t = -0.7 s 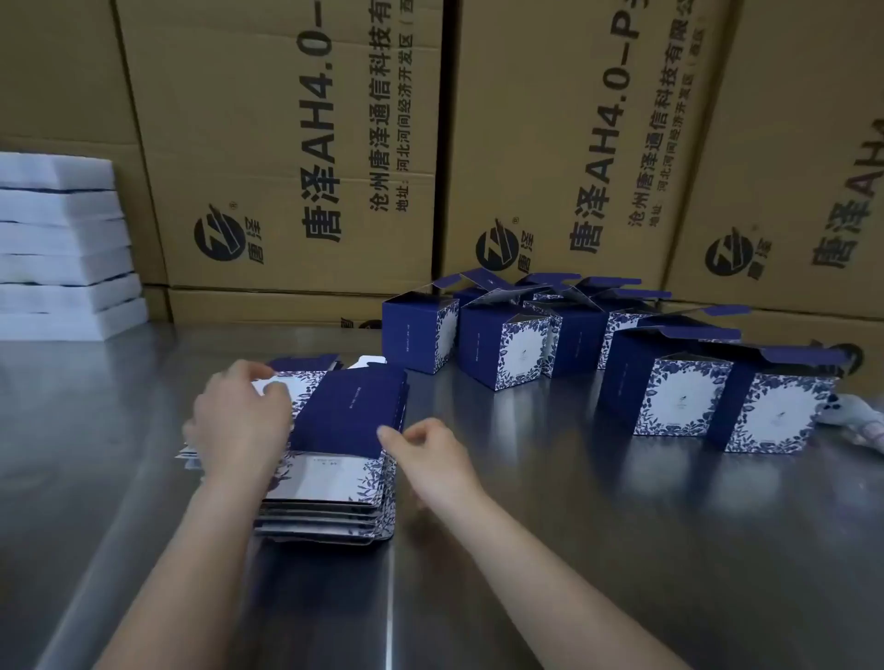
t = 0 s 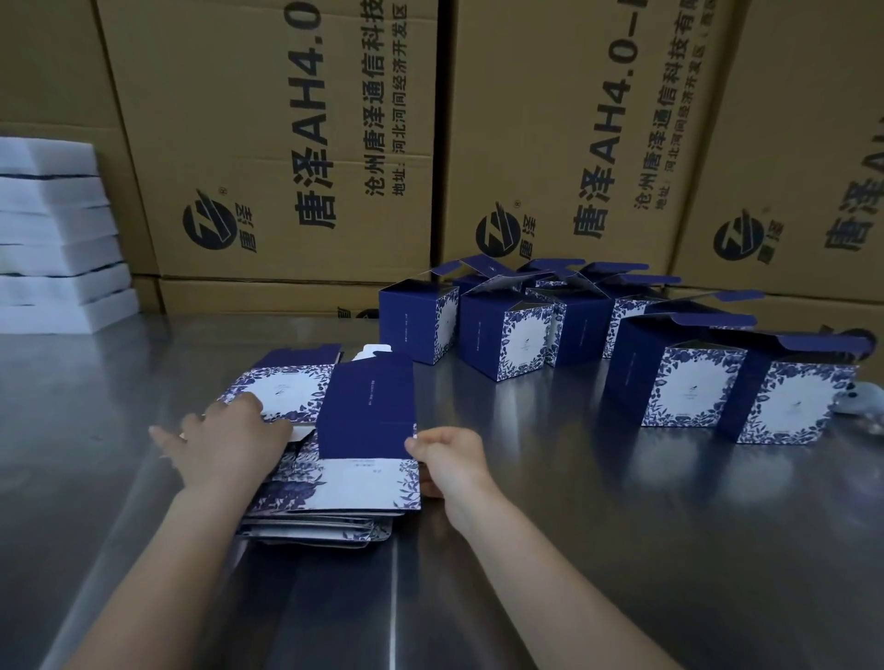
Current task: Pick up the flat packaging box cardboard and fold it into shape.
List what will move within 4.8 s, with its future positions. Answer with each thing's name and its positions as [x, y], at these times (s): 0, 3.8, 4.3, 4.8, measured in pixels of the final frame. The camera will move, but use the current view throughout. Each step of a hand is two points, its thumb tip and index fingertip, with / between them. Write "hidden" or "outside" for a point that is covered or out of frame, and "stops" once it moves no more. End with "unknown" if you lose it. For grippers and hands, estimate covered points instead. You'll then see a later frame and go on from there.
navy floral packaging box: [352, 442] [409, 411] [413, 401] [452, 382]
right hand: [405, 444]/[409, 440] [415, 419]/[429, 365] [424, 414]/[434, 361] [498, 358]/[479, 336]

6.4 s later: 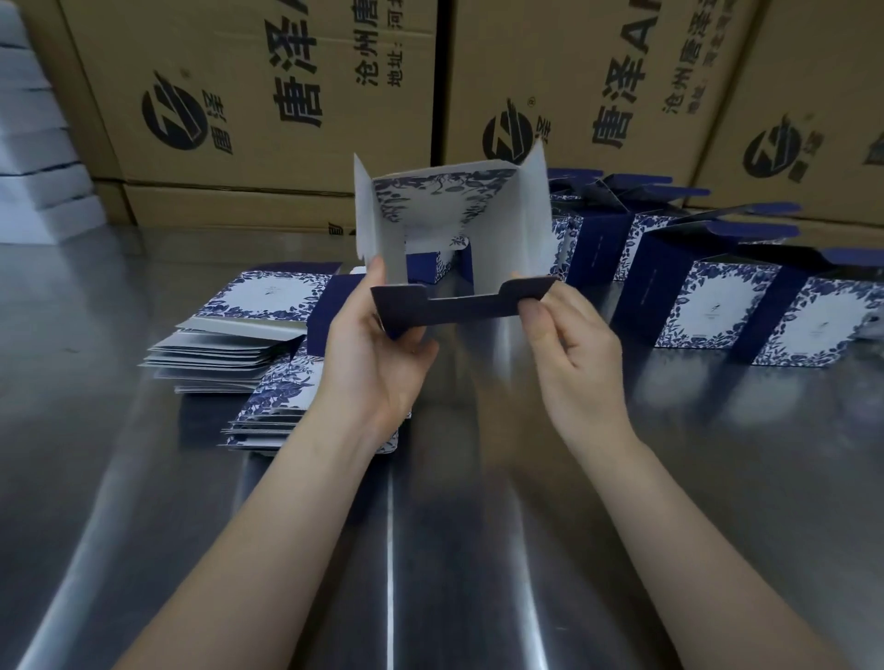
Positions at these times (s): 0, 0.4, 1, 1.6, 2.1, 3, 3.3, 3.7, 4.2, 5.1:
navy floral packaging box: [453, 242] [497, 252] [480, 257] [478, 262] [481, 257] [537, 324] [524, 313] [517, 315] [531, 303] [516, 299]
left hand: [391, 262]/[421, 291] [430, 281]/[453, 271] [400, 282]/[432, 272] [412, 294]/[449, 302] [421, 302]/[442, 304] [479, 336]/[465, 254] [471, 345]/[485, 260] [488, 332]/[485, 251] [488, 313]/[456, 221] [455, 283]/[443, 210]
right hand: [527, 303]/[502, 294] [549, 287]/[563, 262] [542, 286]/[572, 253] [542, 290]/[579, 247] [540, 289]/[579, 238] [620, 261]/[633, 278] [612, 274]/[585, 254] [566, 301]/[550, 249] [582, 282]/[602, 220] [579, 272]/[600, 216]

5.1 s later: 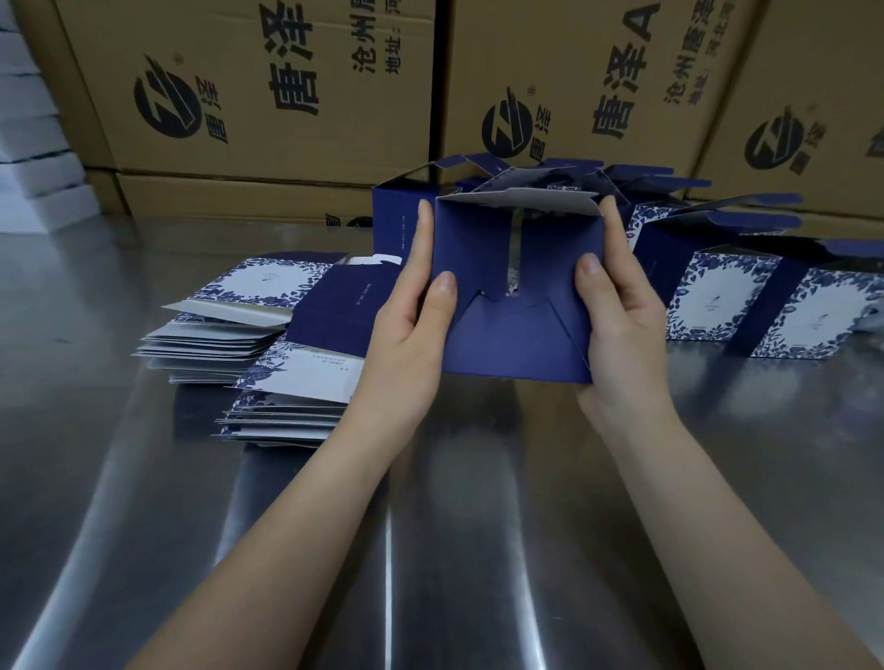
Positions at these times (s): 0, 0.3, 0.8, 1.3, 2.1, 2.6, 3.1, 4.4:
navy floral packaging box: [514, 287] [510, 287] [505, 302] [498, 310] [499, 317] [499, 316] [498, 312] [501, 276]
left hand: [453, 271]/[440, 195] [443, 258]/[436, 199] [439, 278]/[412, 200] [466, 290]/[442, 220] [470, 316]/[422, 221] [474, 318]/[417, 217] [481, 308]/[417, 205] [411, 280]/[429, 270]
right hand: [579, 260]/[600, 203] [574, 255]/[598, 196] [562, 273]/[576, 203] [509, 309]/[545, 233] [500, 308]/[564, 235] [503, 309]/[561, 225] [512, 302]/[546, 224] [614, 262]/[555, 260]

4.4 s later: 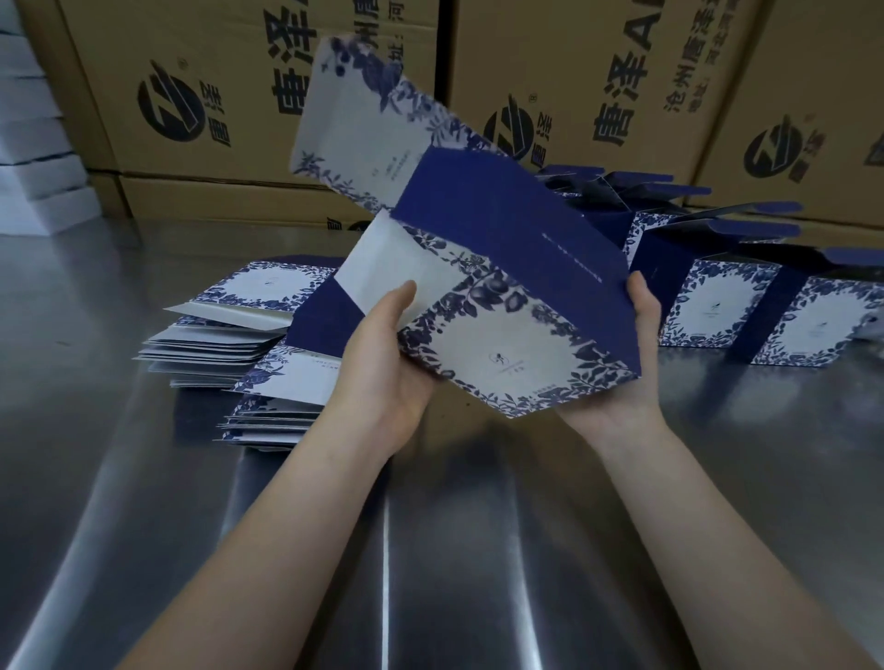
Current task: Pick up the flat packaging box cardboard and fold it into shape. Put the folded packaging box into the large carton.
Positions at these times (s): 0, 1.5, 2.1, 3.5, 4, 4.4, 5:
navy floral packaging box: [504, 283] [503, 276] [505, 282] [491, 294] stops
left hand: [414, 286]/[432, 275] [445, 347]/[415, 279] [431, 361]/[421, 291] [430, 357]/[410, 288] stops
right hand: [616, 270]/[558, 268] [461, 321]/[454, 310] [445, 343]/[461, 320] [451, 339]/[457, 352] [465, 338]/[463, 347] [424, 347]/[426, 366] [424, 347]/[426, 363]

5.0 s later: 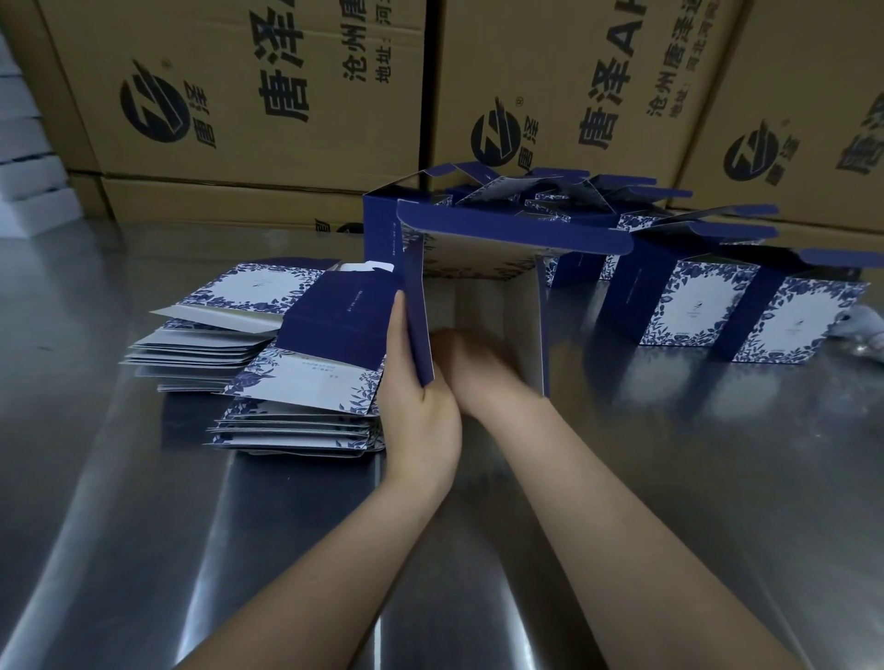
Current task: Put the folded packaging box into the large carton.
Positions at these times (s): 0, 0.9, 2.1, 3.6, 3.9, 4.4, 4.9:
navy floral packaging box: [479, 297] [492, 290] [479, 281] [498, 356] [497, 359] stops
left hand: [423, 360]/[399, 293] [416, 364]/[410, 302] [418, 339]/[391, 272] [441, 332]/[467, 304] [438, 311]/[464, 303] [441, 325]/[456, 315] [438, 294]/[457, 274]
right hand: [415, 349]/[417, 364] [423, 342]/[435, 342] [567, 289]/[566, 261] [532, 309]/[523, 276] [531, 312]/[521, 282] [539, 334]/[528, 306] [532, 314]/[509, 287]

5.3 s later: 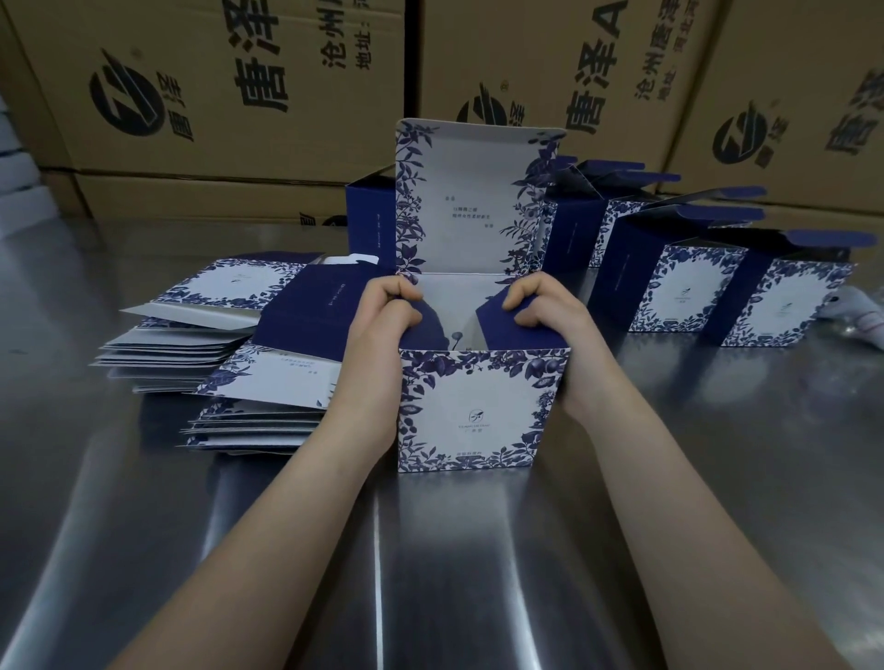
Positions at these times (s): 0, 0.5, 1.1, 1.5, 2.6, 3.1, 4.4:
navy floral packaging box: [477, 355] [476, 354] [475, 354] [476, 360] [470, 354] [467, 346] [461, 341]
left hand: [418, 319]/[430, 298] [415, 315]/[427, 291] [410, 292]/[394, 237] [401, 288]/[409, 254] [403, 292]/[426, 270] [427, 298]/[417, 261] [433, 311]/[449, 297]
right hand: [515, 321]/[511, 310] [517, 324]/[508, 310] [520, 296]/[540, 256] [531, 282]/[518, 263] [531, 287]/[517, 274] [521, 291]/[502, 277] [480, 321]/[482, 297]

